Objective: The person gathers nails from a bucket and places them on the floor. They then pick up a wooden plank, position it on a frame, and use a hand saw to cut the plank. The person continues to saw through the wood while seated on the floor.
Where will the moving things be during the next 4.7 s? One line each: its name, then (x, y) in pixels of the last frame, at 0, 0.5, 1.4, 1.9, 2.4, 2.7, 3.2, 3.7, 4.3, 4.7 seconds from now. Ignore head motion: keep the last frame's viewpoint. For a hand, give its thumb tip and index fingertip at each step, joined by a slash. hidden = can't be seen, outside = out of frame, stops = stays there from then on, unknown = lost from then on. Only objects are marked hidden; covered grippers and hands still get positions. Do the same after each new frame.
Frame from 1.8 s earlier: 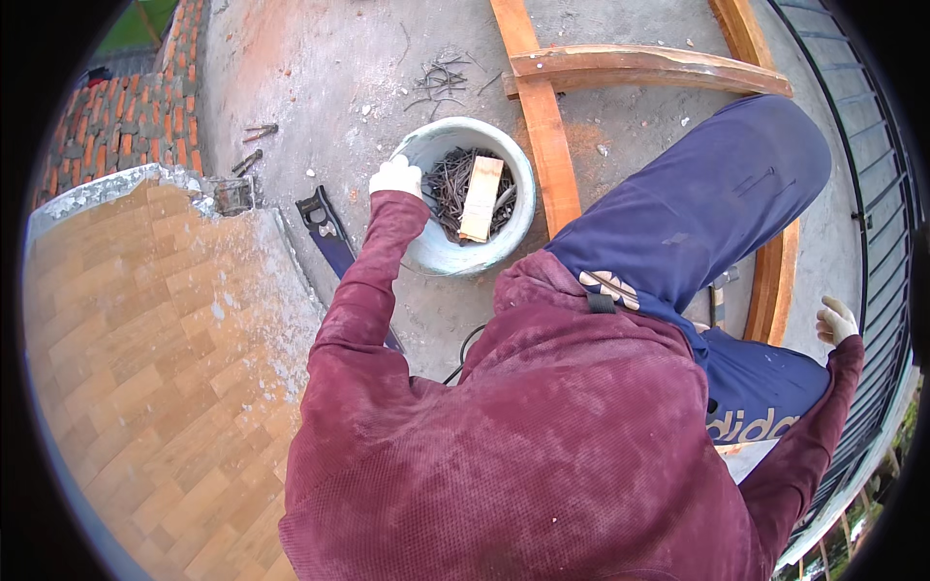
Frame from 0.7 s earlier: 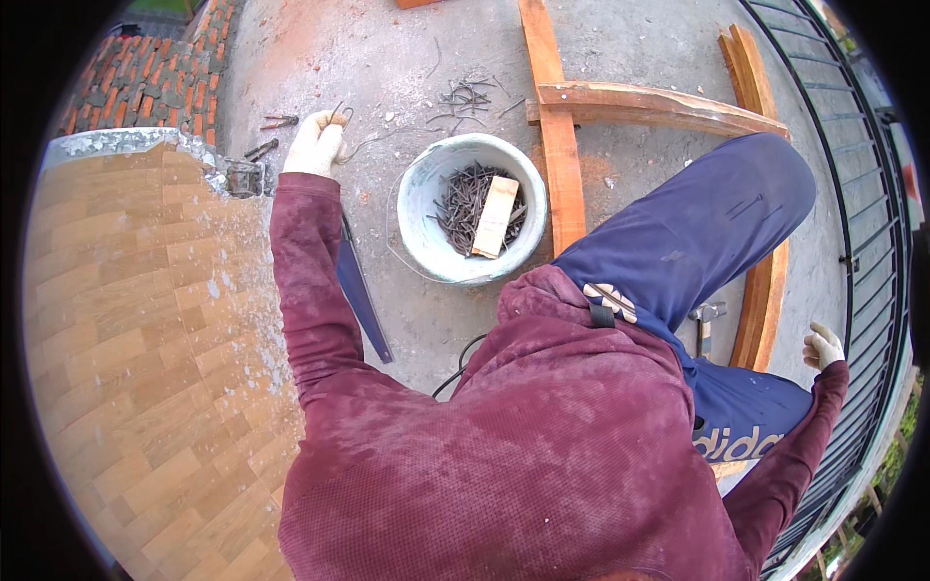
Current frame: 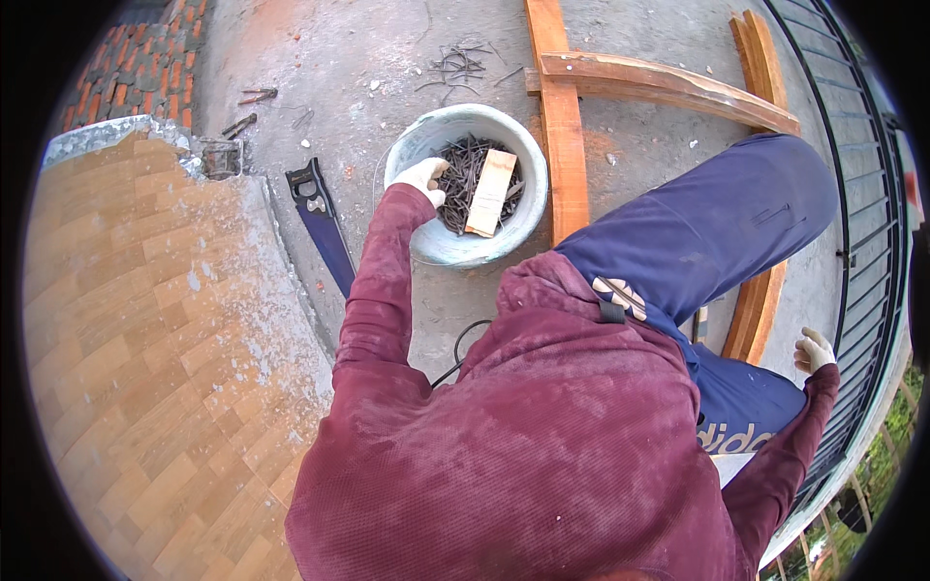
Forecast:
left hand: (442, 198)/(442, 167) (458, 191)/(454, 161) (449, 169)/(438, 160) (424, 127)/(418, 127) (454, 170)/(456, 158) (463, 163)/(460, 159) (460, 167)/(461, 159) (465, 170)/(466, 165) (443, 172)/(442, 168) (421, 79)/(418, 72)

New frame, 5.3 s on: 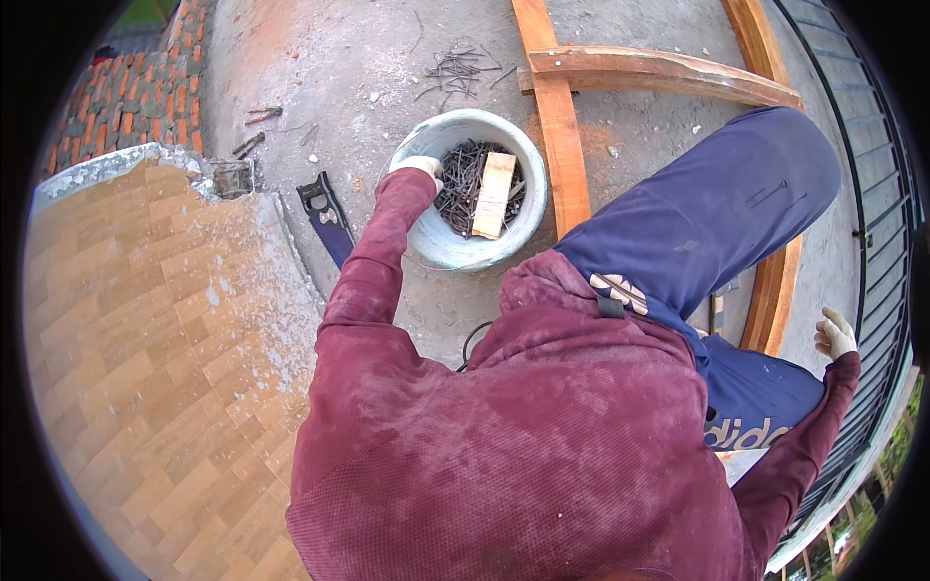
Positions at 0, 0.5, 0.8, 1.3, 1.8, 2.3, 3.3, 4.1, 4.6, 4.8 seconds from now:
left hand: (435, 186)/(437, 170) (437, 186)/(435, 183) (425, 141)/(423, 136) (431, 170)/(438, 163) (428, 192)/(430, 189) (394, 112)/(386, 106) (421, 199)/(423, 187) (393, 103)/(389, 93) (441, 207)/(440, 175) (435, 196)/(442, 172)

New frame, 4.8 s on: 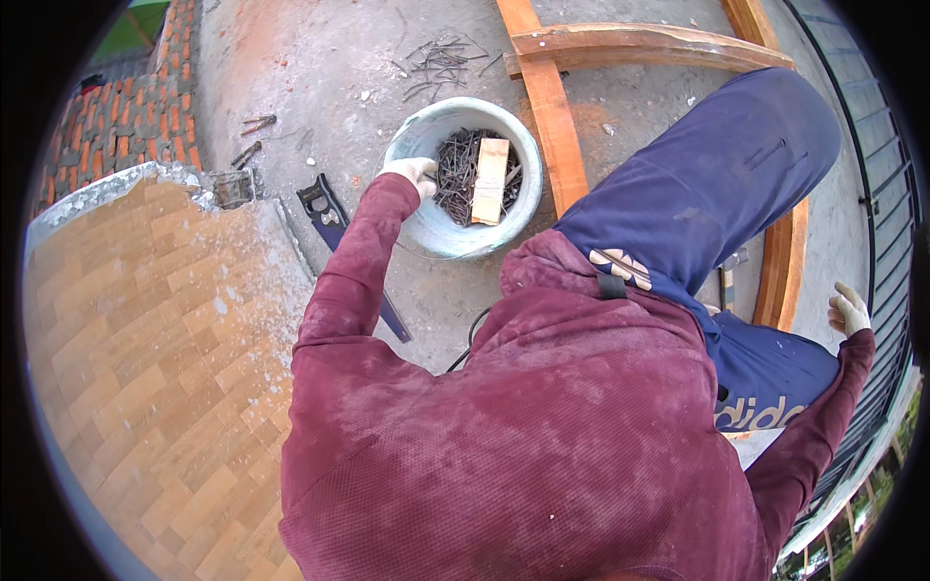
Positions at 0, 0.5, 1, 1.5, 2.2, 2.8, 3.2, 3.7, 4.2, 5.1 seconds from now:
small wooden block wound with string: (490, 180) (490, 180) (490, 180) (494, 172) (271, 202) (299, 273) (315, 268) (345, 258) stops
long metal chisel rod: hidden hidden hidden hidden (492, 191) (492, 191) (492, 191) (492, 191) (437, 148) (435, 151)
left hand: (431, 189)/(437, 164) (436, 172)/(439, 139) (445, 194)/(442, 173) (505, 200)/(481, 172) (271, 219)/(267, 172) (303, 280)/(289, 266) (380, 208)/(380, 195) (477, 205)/(462, 159) (426, 166)/(413, 145) (461, 228)/(466, 223)
right hand: (840, 298)/(835, 283) (839, 296)/(835, 282) (838, 292)/(832, 279) (839, 291)/(835, 276) (839, 268)/(834, 253) (833, 259)/(827, 245) (840, 278)/(835, 266) (838, 291)/(834, 278) stops

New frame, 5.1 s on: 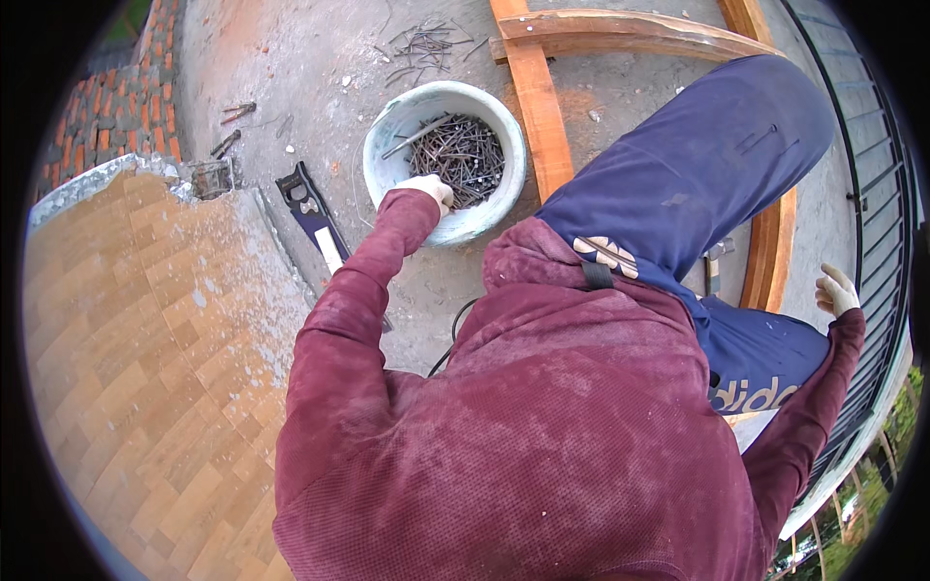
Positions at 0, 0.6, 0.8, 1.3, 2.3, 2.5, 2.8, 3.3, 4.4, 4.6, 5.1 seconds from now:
dark nails: hidden hidden hidden (414, 150) (407, 66) hidden hidden hidden hidden hidden hidden
left hand: (443, 209)/(448, 205) (422, 209)/(436, 209) (428, 204)/(436, 202) (407, 142)/(407, 139) (387, 57)/(391, 49) (382, 45)/(376, 40) (465, 135)/(464, 125) (447, 116)/(444, 114) (423, 86)/(421, 82) (416, 43)/(415, 28) (474, 39)/(484, 16)
right hand: (826, 279)/(822, 265) (825, 279)/(820, 264) (826, 278)/(821, 263) (827, 271)/(821, 258) (824, 286)/(820, 273) (825, 289)/(820, 278) (822, 298)/(819, 286) (822, 290)/(818, 277) (820, 290)/(816, 278) (817, 306)/(815, 293) (809, 344)/(806, 333)

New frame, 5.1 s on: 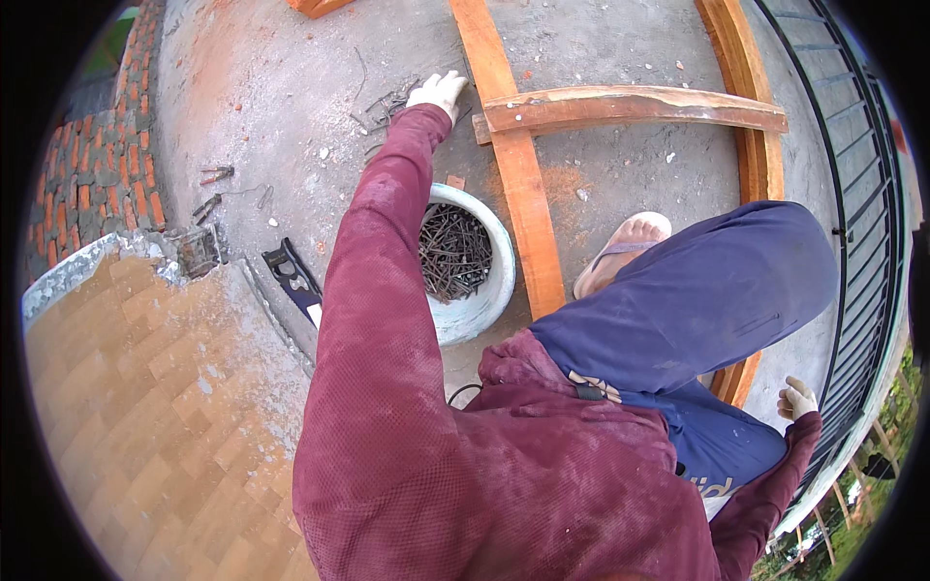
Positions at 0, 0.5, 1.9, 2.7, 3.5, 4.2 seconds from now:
left hand: (452, 108)/(461, 80) (411, 123)/(405, 113) (407, 251)/(410, 232) (364, 234)/(368, 222) (403, 253)/(395, 246) (347, 156)/(345, 159)
right hand: (788, 389)/(786, 377) (795, 367)/(794, 354) (802, 345)/(800, 331) (804, 342)/(800, 328) stops

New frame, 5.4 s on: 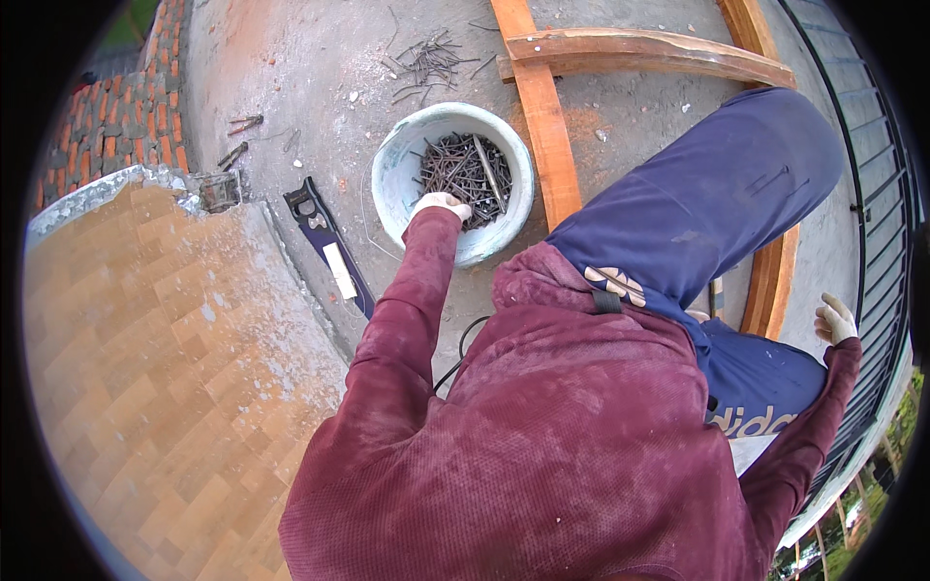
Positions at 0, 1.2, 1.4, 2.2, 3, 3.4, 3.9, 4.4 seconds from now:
left hand: (467, 209)/(457, 210) (461, 198)/(445, 194) (452, 199)/(439, 198) (440, 168)/(441, 150) (381, 68)/(373, 59) (441, 158)/(446, 141) (450, 176)/(451, 163) (448, 214)/(457, 204)

